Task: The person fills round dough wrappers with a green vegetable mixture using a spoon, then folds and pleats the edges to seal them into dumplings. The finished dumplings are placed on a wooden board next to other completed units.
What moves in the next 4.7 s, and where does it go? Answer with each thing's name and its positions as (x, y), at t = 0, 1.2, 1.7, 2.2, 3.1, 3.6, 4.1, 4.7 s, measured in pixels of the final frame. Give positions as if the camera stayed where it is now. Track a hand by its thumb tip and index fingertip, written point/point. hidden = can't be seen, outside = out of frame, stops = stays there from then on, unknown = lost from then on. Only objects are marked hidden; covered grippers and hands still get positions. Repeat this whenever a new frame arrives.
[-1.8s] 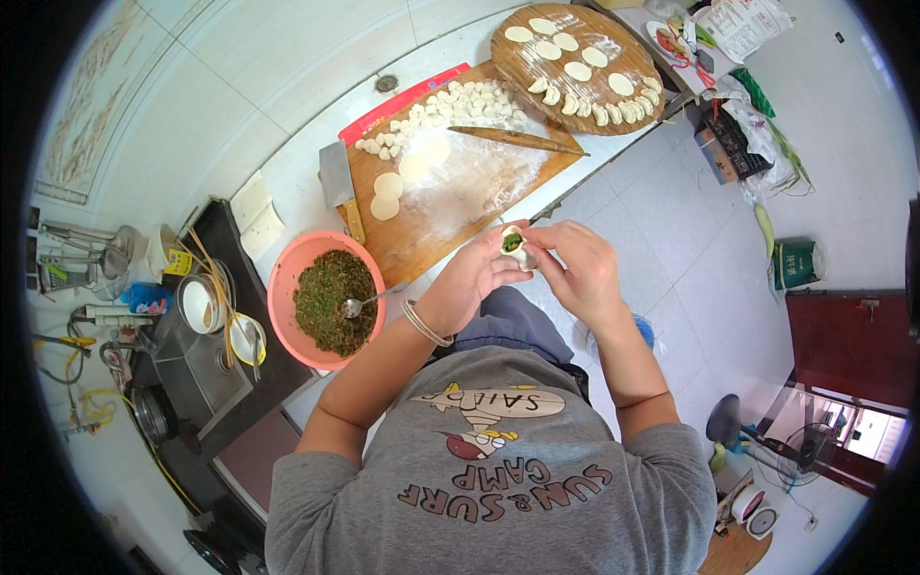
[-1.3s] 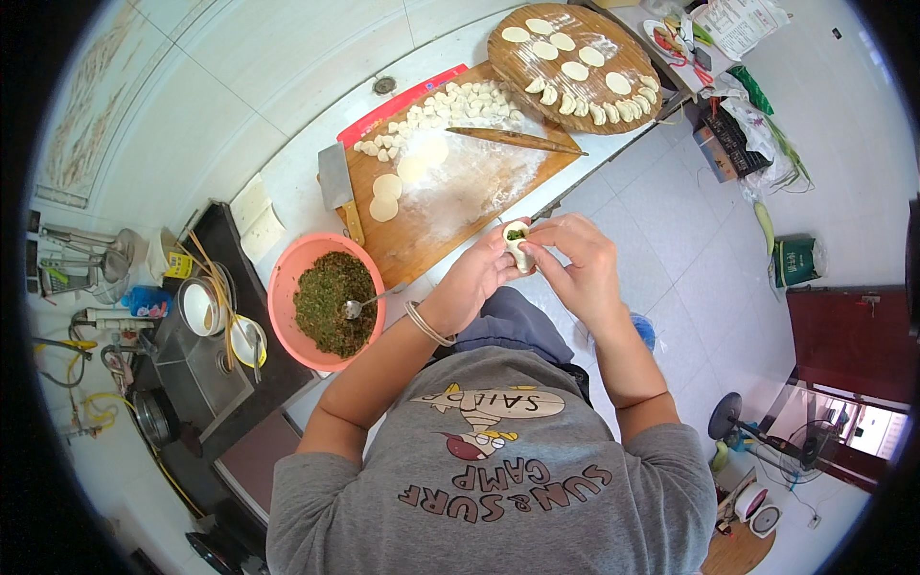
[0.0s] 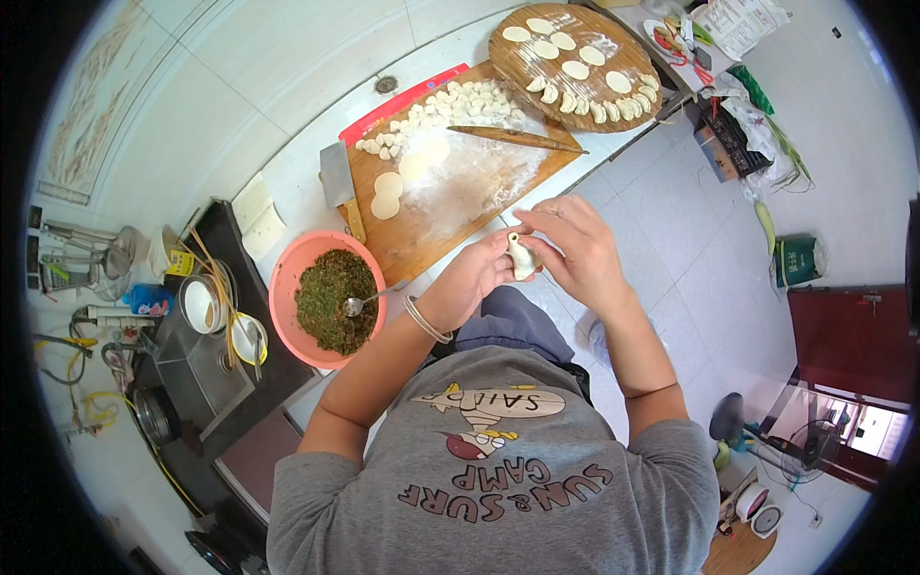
pleated dumpling: (520, 256) (530, 248) (517, 226) (509, 212) (569, 215) (579, 221) (555, 218) (557, 223)
left hand: (501, 234)/(536, 232) (496, 217)/(543, 225) (475, 199)/(528, 202) (463, 193)/(520, 188) (525, 196)/(574, 190) (544, 194)/(592, 197) (519, 195)/(565, 196) (529, 198)/(572, 204)
right hand: (532, 238)/(525, 224) (538, 229)/(531, 209) (548, 204)/(550, 204) (535, 222)/(540, 231) (607, 231)/(612, 213) (610, 237)/(609, 225) (594, 227)/(590, 214) (587, 233)/(584, 217)

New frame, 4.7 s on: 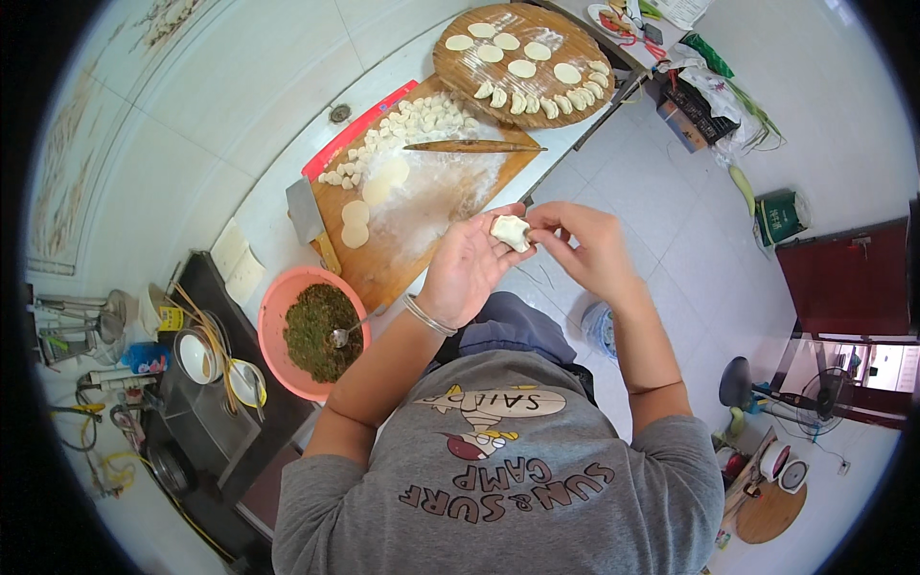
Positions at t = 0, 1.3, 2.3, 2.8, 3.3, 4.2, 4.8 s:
pleated dumpling: (510, 231) (521, 241) (541, 186) (630, 111) (623, 73) (592, 58) (598, 56)
left hand: (477, 213)/(524, 209) (501, 210)/(540, 219) (527, 165)/(561, 188) (608, 98)/(630, 118) (622, 75)/(622, 81) (555, 91)/(540, 78) (554, 81)/(550, 82)
right hand: (543, 236)/(536, 221) (535, 237)/(527, 224) (566, 186)/(558, 171) (638, 121)/(633, 108) (619, 90)/(616, 80) (592, 69)/(589, 63) (592, 46)/(590, 44)

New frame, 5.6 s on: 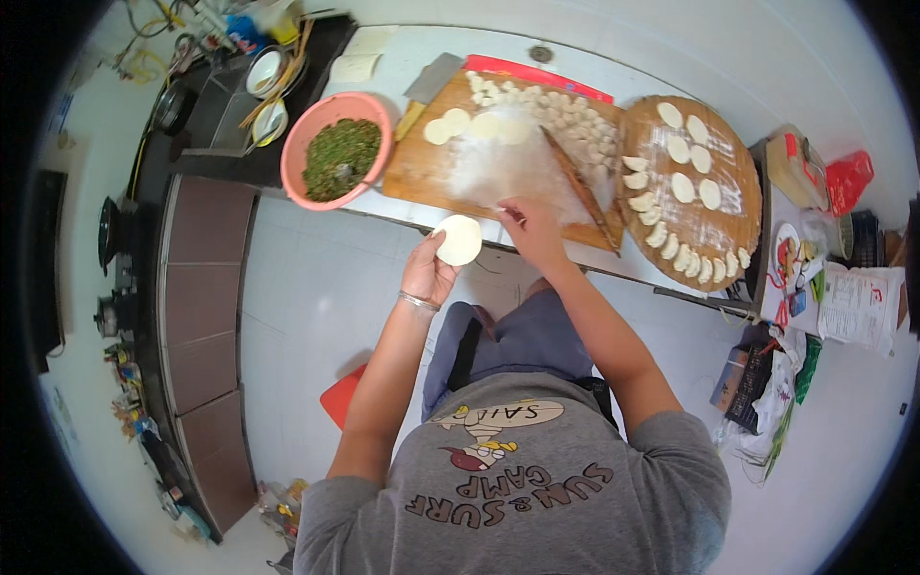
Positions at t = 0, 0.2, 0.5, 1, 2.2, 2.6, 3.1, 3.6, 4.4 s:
round dough wrapper: (457, 240) (390, 244) (332, 233) (297, 191) (298, 171) (306, 173) stops
metal spoon: (358, 178) (358, 178) (352, 174) (339, 158) (346, 176) (341, 189) (306, 163) (301, 174) (309, 172)
left hand: (438, 232)/(453, 224) (373, 239)/(387, 229) (318, 230)/(330, 221) (287, 186)/(301, 181) (292, 163)/(307, 162) (300, 163)/(316, 162) (303, 152)/(324, 155) (311, 145)/(332, 150) (309, 147)/(327, 151)
right hand: (500, 217)/(504, 207) (420, 217)/(429, 203) (371, 179)/(376, 178) (365, 183)/(360, 171) (373, 176)/(367, 180) (364, 194)/(362, 200) (340, 177)/(340, 172) (337, 191)/(333, 183) (352, 186)/(345, 178)

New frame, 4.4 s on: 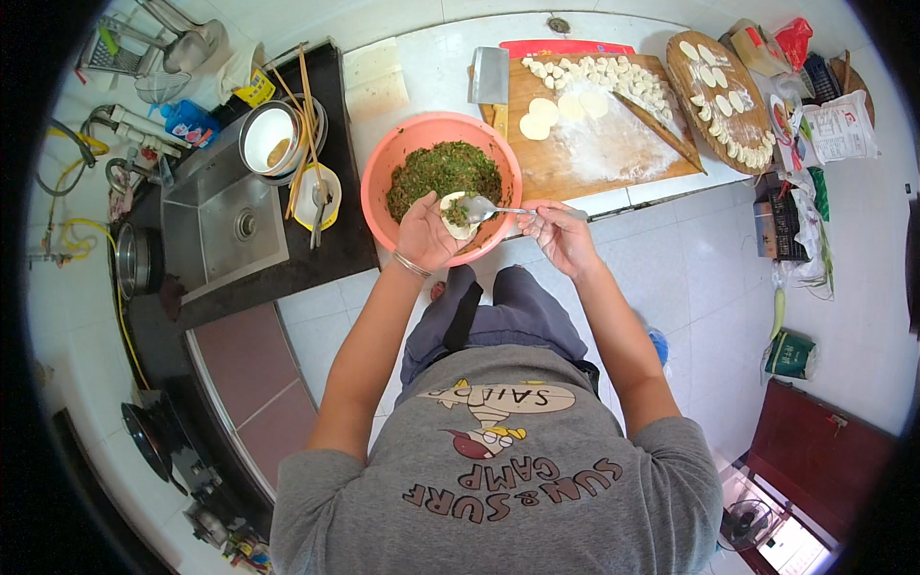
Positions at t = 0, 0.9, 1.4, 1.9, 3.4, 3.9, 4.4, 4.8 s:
round dough wrapper: (459, 214) (440, 221) (452, 221) (448, 220) (455, 212) stops
left hand: (434, 193)/(464, 187) (419, 200)/(442, 198) (429, 195)/(458, 195) (423, 196)/(451, 194) (423, 190)/(463, 186) (428, 189)/(469, 188) (429, 190)/(470, 189) (421, 190)/(461, 184)
right hand: (544, 209)/(526, 205) (540, 202)/(528, 197) (527, 210)/(515, 209) (532, 211)/(523, 209) (542, 203)/(526, 200) (527, 211)/(517, 211) (526, 212)/(513, 212) (537, 206)/(524, 208)

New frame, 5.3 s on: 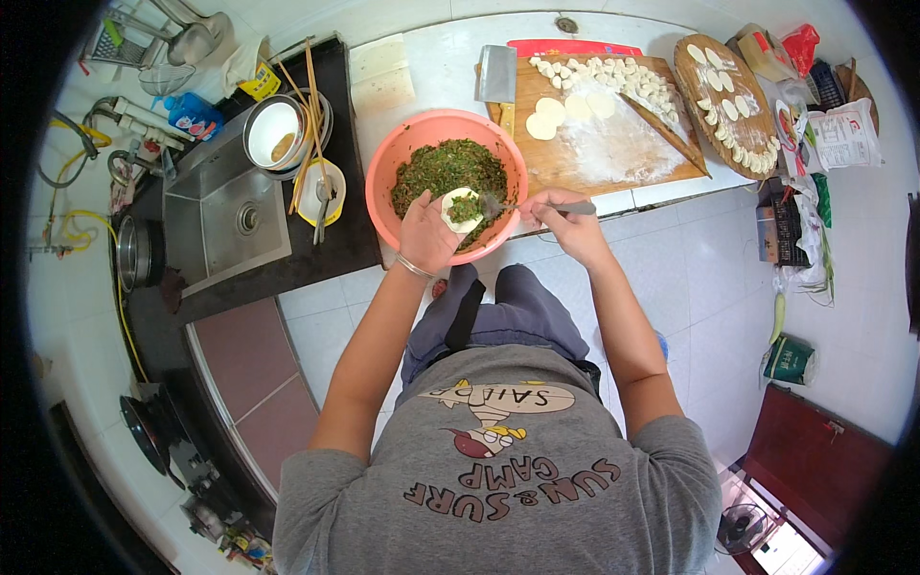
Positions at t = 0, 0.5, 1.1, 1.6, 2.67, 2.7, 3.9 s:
round dough wrapper: (461, 210) (464, 209) (468, 207) (466, 206) (487, 202) (494, 201) (533, 216)
metal spoon: (535, 207) (534, 208) (524, 198) (522, 189) (527, 197) stops
left hand: (429, 190)/(468, 185) (428, 190)/(471, 182) (430, 190)/(472, 184) (431, 188)/(470, 182) (450, 180)/(493, 176) (456, 180)/(500, 177) (528, 193)/(552, 193)
right hand: (536, 207)/(524, 211) (537, 208)/(524, 209) (531, 194)/(519, 195) (531, 177)/(517, 186) (532, 219)/(533, 211) (534, 221)/(537, 205) (553, 223)/(558, 216)

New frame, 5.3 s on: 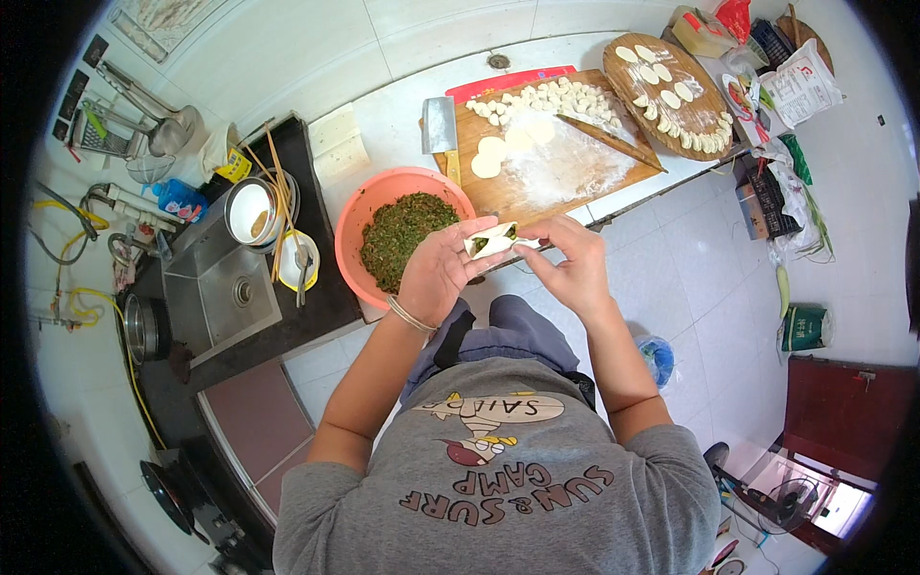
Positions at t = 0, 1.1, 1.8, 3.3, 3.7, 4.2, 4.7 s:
round dough wrapper: (493, 240) (500, 252) (573, 234) (640, 175) (680, 170) (673, 161) (672, 157)
left hand: (453, 226)/(493, 221) (473, 235)/(504, 234) (543, 213)/(571, 210) (621, 155)/(640, 159) (658, 151)/(672, 156) (650, 140)/(669, 151) (647, 128)/(669, 145)
right hand: (522, 246)/(528, 239) (529, 251)/(532, 239) (598, 236)/(598, 227) (651, 174)/(647, 163) (688, 162)/(688, 158) (678, 151)/(682, 145) (678, 147)/(673, 137)

